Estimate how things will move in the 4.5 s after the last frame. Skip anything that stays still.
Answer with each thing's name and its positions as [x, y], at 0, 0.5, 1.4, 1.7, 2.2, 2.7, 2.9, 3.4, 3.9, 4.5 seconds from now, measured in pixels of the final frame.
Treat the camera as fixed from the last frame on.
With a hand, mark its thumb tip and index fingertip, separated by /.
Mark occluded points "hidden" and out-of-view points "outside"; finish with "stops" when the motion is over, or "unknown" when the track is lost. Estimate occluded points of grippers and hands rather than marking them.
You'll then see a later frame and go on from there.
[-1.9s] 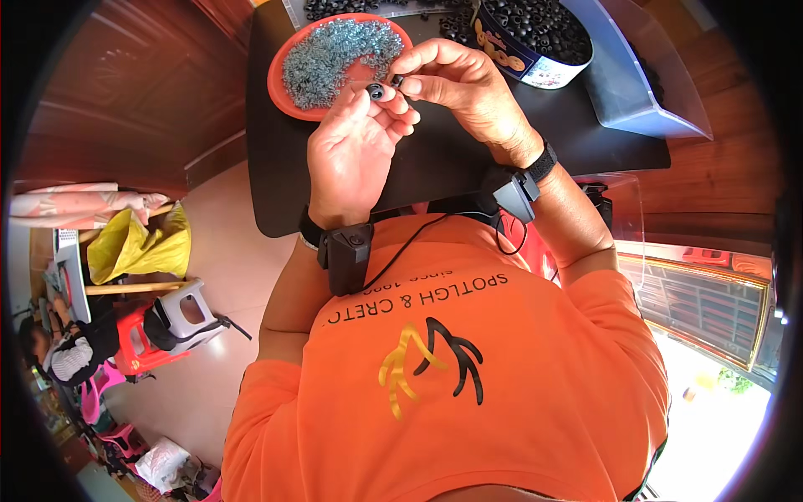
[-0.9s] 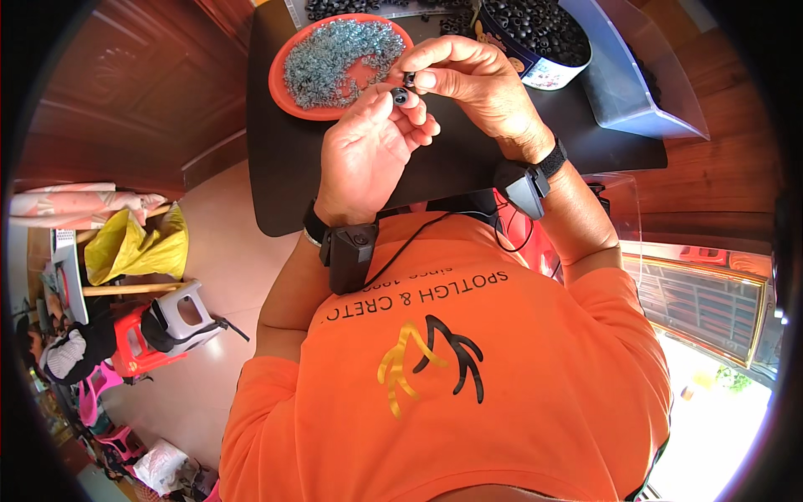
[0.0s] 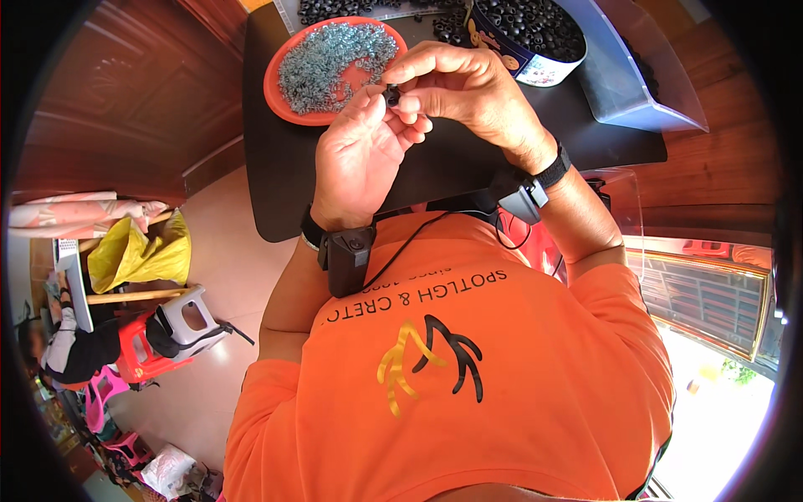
black plastic socket: hidden hidden hidden hidden hidden [402, 98] [405, 101] [395, 103] [397, 113] [321, 116]
left hand: [365, 96]/[397, 85] [368, 97]/[392, 89] [335, 99]/[364, 98] [346, 108]/[372, 110] [343, 112]/[369, 114] [375, 91]/[403, 100] [385, 97]/[413, 98] [374, 106]/[401, 94] [380, 113]/[401, 107] [309, 120]/[331, 117]
right hand: [409, 103]/[389, 82] [391, 115]/[384, 90] outside outside outside [411, 112]/[396, 93] [414, 115]/[403, 95] [416, 128]/[407, 83] [404, 127]/[401, 104] [358, 71]/[351, 66]

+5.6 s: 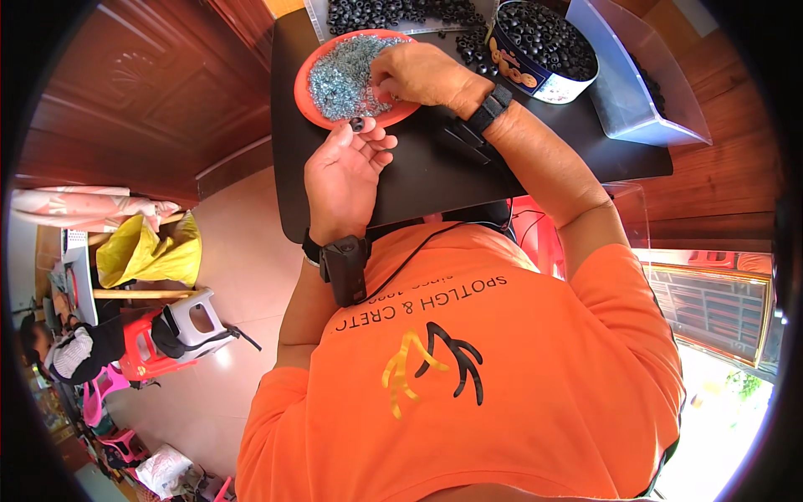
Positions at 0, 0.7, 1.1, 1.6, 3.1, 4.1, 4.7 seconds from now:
black plastic socket: [356, 124] [355, 125] [350, 116] [379, 28] [328, 37] [413, 45] [400, 51]
small metal spring: hidden hidden hidden [395, 29] hidden [411, 37] hidden
left hand: [343, 126]/[364, 127] [342, 126]/[363, 127] [337, 117]/[359, 118] [365, 28]/[381, 32] [314, 36]/[334, 37] [395, 47]/[414, 46] [381, 49]/[398, 43]
right hand: [385, 90]/[382, 83] [379, 63]/[380, 53] [386, 64]/[383, 59] [403, 29]/[395, 26] [388, 88]/[386, 80] [419, 32]/[409, 37] [399, 66]/[392, 41]

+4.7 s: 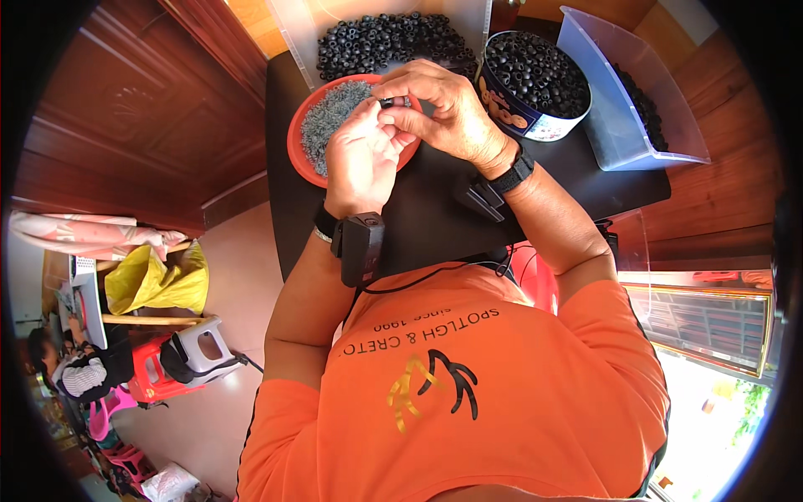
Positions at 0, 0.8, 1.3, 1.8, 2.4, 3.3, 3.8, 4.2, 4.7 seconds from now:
black plastic socket: [388, 103] [386, 100] [362, 93] [361, 91] [375, 93] [400, 106] [405, 108] stops
small black plastic plunger: hidden hidden hidden hidden [412, 80] [415, 93] [414, 96] [405, 104] [408, 103]
left hand: [369, 101]/[386, 93] [371, 99]/[391, 93] [351, 95]/[374, 96] [348, 92]/[368, 93] [362, 96]/[383, 96] [385, 108]/[401, 104] [388, 108]/[407, 108] [386, 108]/[408, 112] [385, 108]/[411, 114]
right hand: [387, 120]/[379, 95] [396, 104]/[388, 93] [437, 46]/[433, 34] [439, 75]/[433, 72] [419, 87]/[408, 82] [425, 97]/[413, 83] [423, 97]/[412, 89] [415, 106]/[404, 98] [418, 103]/[404, 94]

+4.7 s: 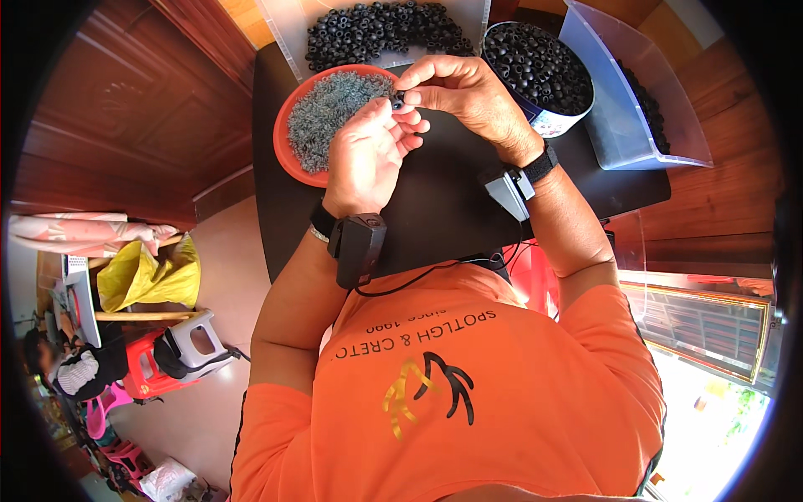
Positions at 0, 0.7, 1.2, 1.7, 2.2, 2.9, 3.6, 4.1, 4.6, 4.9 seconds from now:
black plastic socket: hidden hidden hidden hidden hidden hidden [410, 72] [399, 95] stops
left hand: [376, 100]/[404, 107] [374, 95]/[396, 88] [350, 105]/[380, 91] [346, 88]/[363, 86] [351, 90]/[364, 91] [344, 88]/[359, 87] [355, 86]/[373, 87] [386, 96]/[408, 96] [384, 98]/[404, 96] [388, 99]/[409, 101]
right hand: [410, 95]/[396, 85] [399, 112]/[389, 89] [374, 122]/[371, 105] [649, 37]/[658, 25] [429, 46]/[430, 46] [440, 67]/[438, 59] [416, 88]/[407, 70] [411, 105]/[399, 89] [411, 111]/[405, 90] [415, 102]/[404, 89]

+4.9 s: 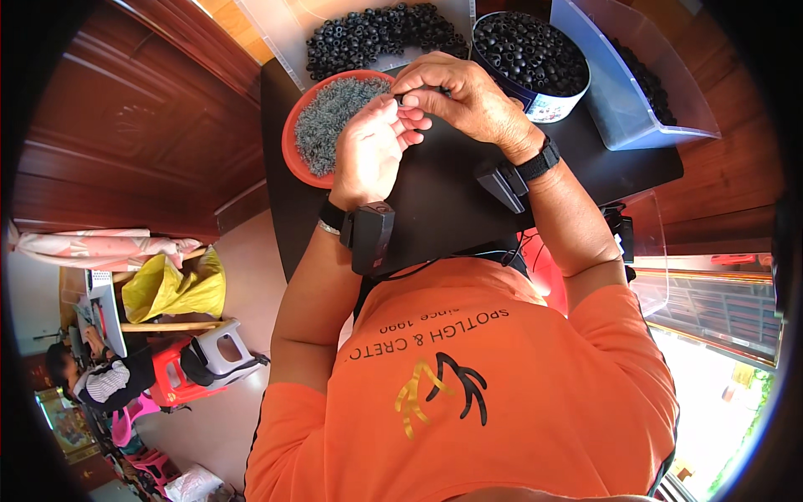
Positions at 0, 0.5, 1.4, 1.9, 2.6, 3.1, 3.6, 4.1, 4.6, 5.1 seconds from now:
black plastic socket: [398, 99] [401, 101] [404, 99] [401, 102] [287, 99] [288, 139] [294, 146] [293, 153] [338, 147] [373, 150]
left hand: [385, 101]/[406, 100] [386, 101]/[402, 100] [383, 101]/[403, 100] [383, 104]/[400, 94] [272, 106]/[300, 97] [276, 145]/[296, 137] [284, 150]/[301, 142] [283, 157]/[301, 152] [324, 154]/[342, 148] [359, 149]/[377, 140]
right hand: [410, 101]/[399, 90] [406, 113]/[395, 94] [407, 109]/[400, 90] [405, 114]/[398, 95] [393, 97]/[385, 90] [373, 132]/[370, 123] [379, 114]/[376, 108] [368, 130]/[358, 126] [365, 122]/[352, 121] [387, 160]/[376, 146]

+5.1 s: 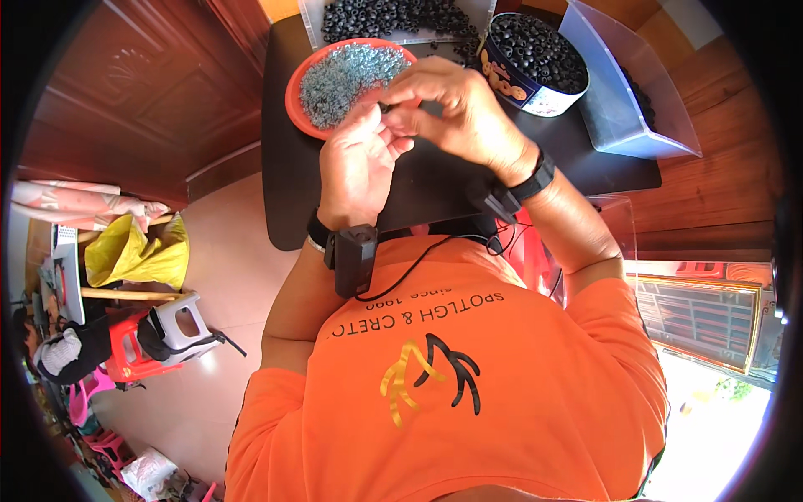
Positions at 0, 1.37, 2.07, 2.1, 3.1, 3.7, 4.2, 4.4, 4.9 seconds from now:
black plastic socket: [384, 108] [385, 115] [423, 117] [423, 117] [429, 121] [423, 124] [426, 125] [428, 126] [419, 123]
small black plastic plunger: hidden [415, 66] [440, 105] [441, 106] [432, 112] [425, 119] [426, 121] [430, 123] [421, 120]
left hand: [369, 106]/[388, 100] [369, 115]/[387, 114] [406, 116]/[428, 119] [406, 116]/[429, 119] [411, 115]/[435, 113] [402, 119]/[423, 115] [407, 116]/[427, 119] [410, 114]/[436, 113] [397, 116]/[425, 114]
right hand: [397, 119]/[390, 103] [424, 63]/[417, 64] [449, 107]/[440, 94] [450, 107]/[440, 93] [442, 113]/[429, 102] [423, 141]/[428, 111] [421, 144]/[430, 114] [423, 139]/[431, 114] [422, 137]/[429, 113]

